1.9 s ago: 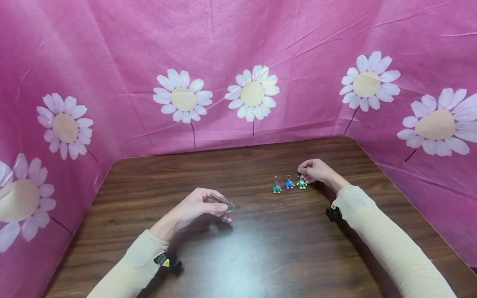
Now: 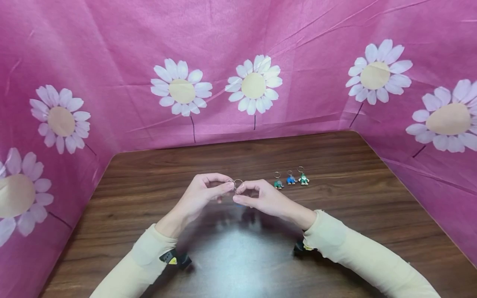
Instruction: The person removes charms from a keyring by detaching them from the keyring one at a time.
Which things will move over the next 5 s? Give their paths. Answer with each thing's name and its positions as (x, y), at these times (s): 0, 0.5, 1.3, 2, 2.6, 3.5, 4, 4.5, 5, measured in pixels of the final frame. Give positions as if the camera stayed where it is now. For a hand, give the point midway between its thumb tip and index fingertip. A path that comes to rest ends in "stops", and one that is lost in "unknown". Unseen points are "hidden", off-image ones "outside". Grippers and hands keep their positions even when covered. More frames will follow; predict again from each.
metal keyring with clip: (233, 185) (231, 188) (231, 192) (230, 195) (233, 206) (233, 200) (234, 213) (236, 204) (233, 199)
orange and light blue charm: (247, 200) (249, 202) (252, 202) (258, 203) (258, 206) (257, 210) (260, 219) (262, 209) (260, 208)
left hand: (238, 186) (236, 188) (237, 194) (237, 201) (241, 213) (240, 206) (239, 221) (244, 207) (241, 205)
right hand: (238, 201) (243, 197) (244, 197) (247, 200) (247, 211) (245, 209) (248, 219) (248, 207) (246, 205)

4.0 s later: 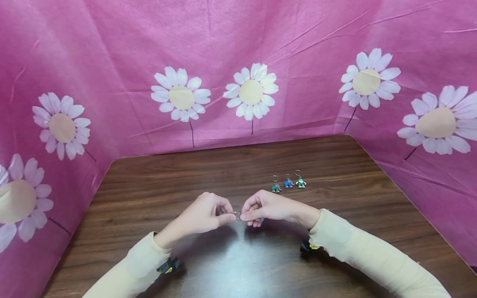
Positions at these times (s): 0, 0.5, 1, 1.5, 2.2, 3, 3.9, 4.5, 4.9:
metal keyring with clip: (233, 215) (235, 206) (232, 202) (235, 210) (232, 201) (230, 209) (207, 197) (184, 204) (181, 196)
orange and light blue charm: (259, 221) (260, 211) (259, 209) (258, 209) (257, 207) (251, 203) (255, 190) (253, 193) (251, 189)
left hand: (238, 222) (243, 208) (240, 207) (243, 217) (239, 204) (238, 216) (214, 200) (194, 201) (191, 194)
right hand: (247, 221) (247, 209) (245, 207) (245, 208) (245, 204) (241, 197) (252, 184) stops

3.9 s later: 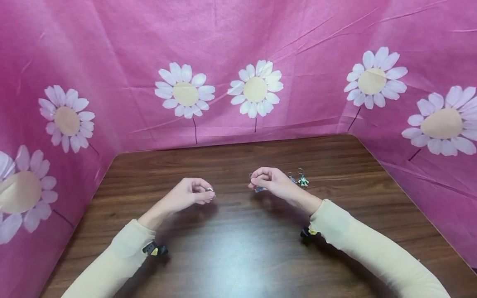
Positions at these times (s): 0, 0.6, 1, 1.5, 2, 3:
metal keyring with clip: (210, 194) (187, 200) (184, 193) (188, 188) (188, 188) (186, 194)
left hand: (217, 197) (197, 198) (194, 190) (195, 189) (196, 189) (189, 186)

